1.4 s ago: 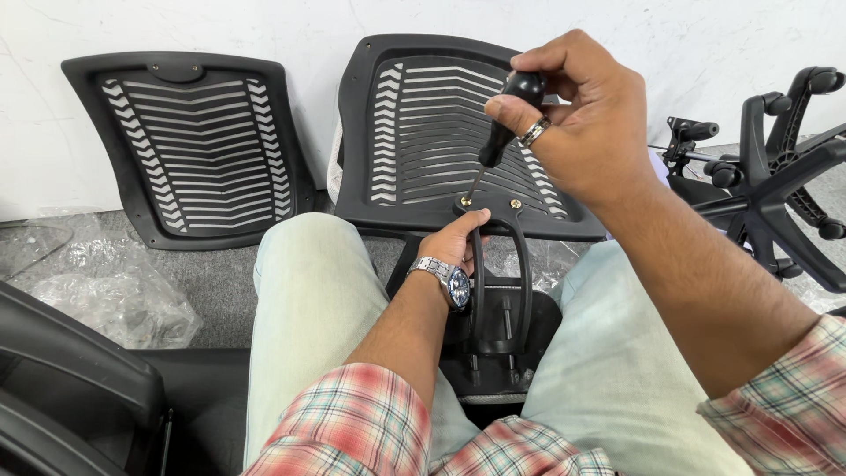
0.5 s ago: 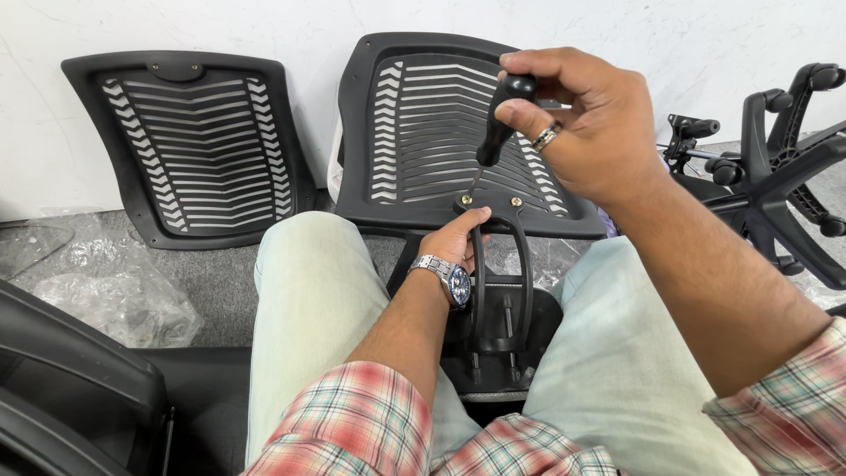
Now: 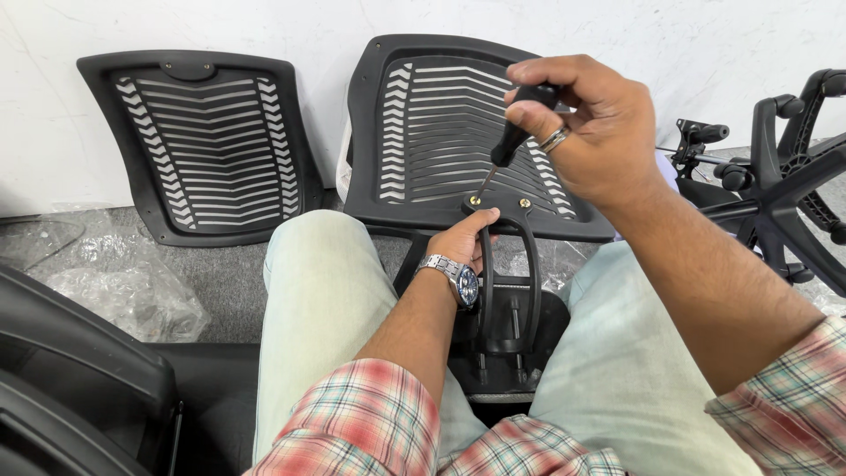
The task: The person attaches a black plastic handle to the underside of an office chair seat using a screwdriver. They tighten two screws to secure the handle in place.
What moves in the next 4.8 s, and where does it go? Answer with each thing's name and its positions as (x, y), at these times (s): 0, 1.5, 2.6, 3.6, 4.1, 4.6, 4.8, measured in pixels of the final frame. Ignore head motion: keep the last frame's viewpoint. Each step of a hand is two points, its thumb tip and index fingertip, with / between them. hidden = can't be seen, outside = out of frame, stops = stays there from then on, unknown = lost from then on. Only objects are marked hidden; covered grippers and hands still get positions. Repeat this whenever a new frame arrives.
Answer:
right hand: (512, 111)/(516, 76) (529, 113)/(515, 66) (514, 101)/(522, 61) (526, 90)/(536, 49) (531, 91)/(523, 55) (519, 99)/(539, 66) (513, 93)/(566, 76)

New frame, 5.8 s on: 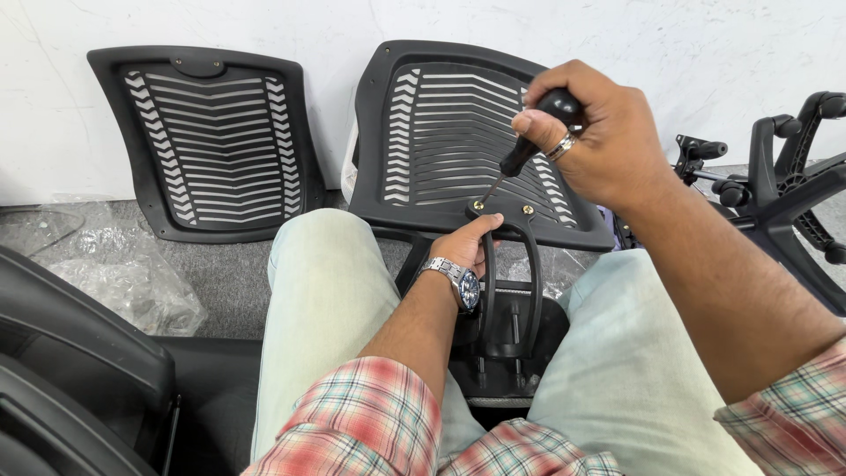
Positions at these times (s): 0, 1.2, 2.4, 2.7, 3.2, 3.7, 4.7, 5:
black-handled screwdriver: (526, 148) (530, 135) (526, 131) (525, 131) stops
right hand: (518, 125)/(534, 105) (535, 101)/(543, 55) (549, 107)/(548, 55) (538, 104)/(561, 69) (544, 100)/(542, 62) (537, 106)/(549, 65) (542, 107)/(540, 67) (525, 103)/(548, 79)

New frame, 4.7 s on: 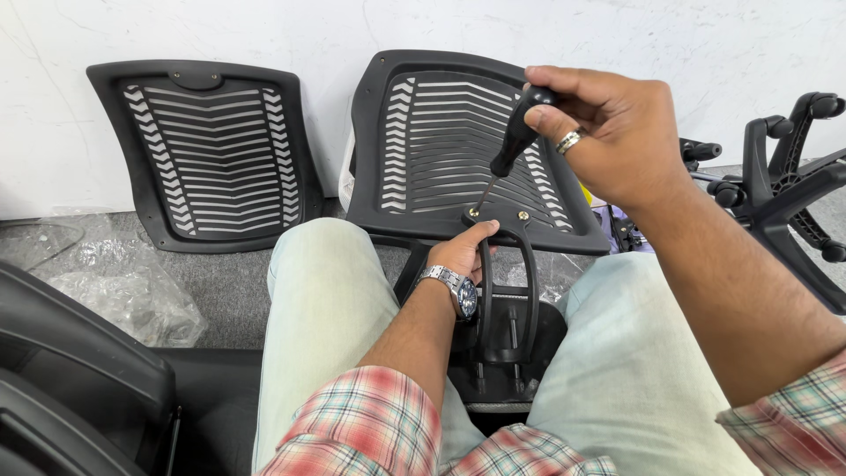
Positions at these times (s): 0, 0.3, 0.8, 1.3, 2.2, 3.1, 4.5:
black-handled screwdriver: (514, 143) (512, 142) (515, 142) (516, 143) (522, 148) (516, 140) (595, 149)
right hand: (532, 114)/(529, 75) (515, 110)/(537, 86) (535, 105)/(528, 78) (535, 120)/(538, 80) (547, 117)/(526, 79) (514, 105)/(551, 93) (616, 135)/(623, 81)

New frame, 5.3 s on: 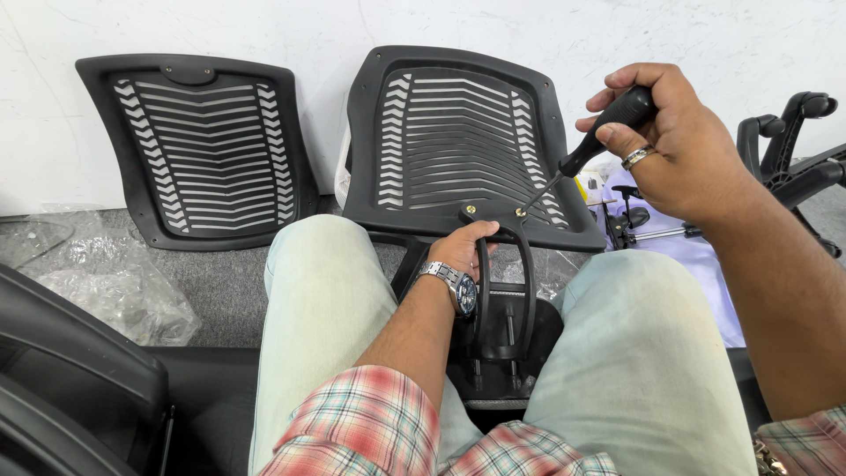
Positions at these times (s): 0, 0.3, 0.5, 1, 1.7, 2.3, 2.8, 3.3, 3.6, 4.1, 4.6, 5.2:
black-handled screwdriver: (591, 145) (586, 145) (580, 143) (574, 141) (567, 137) (565, 134) (567, 136) (578, 141) (586, 154) stops
right hand: (610, 135)/(615, 87) (605, 135)/(602, 83) (608, 130)/(595, 67) (572, 114)/(591, 77) (587, 104)/(594, 73) (585, 96)/(584, 71) (586, 108)/(600, 74) (587, 107)/(595, 77) (621, 133)/(605, 72) (594, 134)/(603, 99) (603, 133)/(608, 93) (609, 126)/(637, 107)

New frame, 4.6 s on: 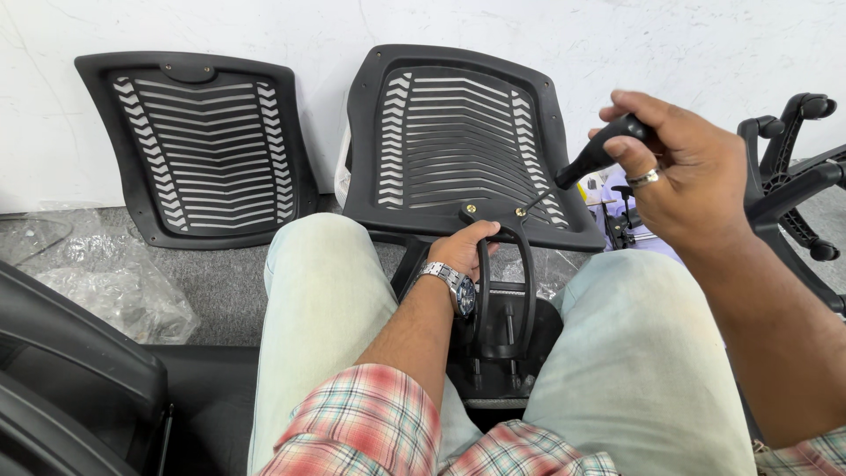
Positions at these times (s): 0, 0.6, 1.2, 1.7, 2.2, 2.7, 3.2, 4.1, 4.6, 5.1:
black-handled screwdriver: (587, 160) (590, 156) (592, 157) (576, 153) (594, 147) (581, 143) (568, 154) stops
left hand: (497, 220)/(491, 228) (495, 224)/(488, 231) (498, 222)/(491, 233) (497, 222)/(491, 232) (497, 223)/(493, 231) (484, 218)/(485, 230) (505, 268)/(501, 249) (503, 273)/(507, 254) stops
right hand: (605, 135)/(610, 94) (611, 128)/(639, 109) (626, 125)/(631, 92) (599, 128)/(615, 100) (617, 103)/(633, 80) (611, 121)/(615, 82) (579, 131)/(601, 111) (580, 134)/(609, 120) (593, 131)/(600, 102) (592, 128)/(610, 115)

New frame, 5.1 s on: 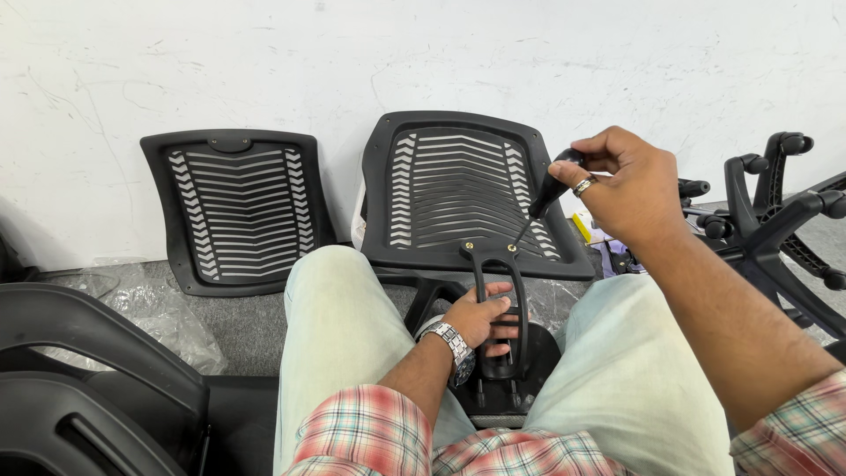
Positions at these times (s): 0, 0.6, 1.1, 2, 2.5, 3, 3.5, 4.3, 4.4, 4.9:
right hand: (560, 172)/(575, 160) (561, 173)/(565, 154) (553, 177)/(573, 163) (559, 172)/(556, 141) (551, 164)/(575, 147) (560, 183)/(552, 148) (551, 167)/(574, 153) (563, 175)/(567, 146) (558, 172)/(568, 148) (555, 170)/(559, 139)

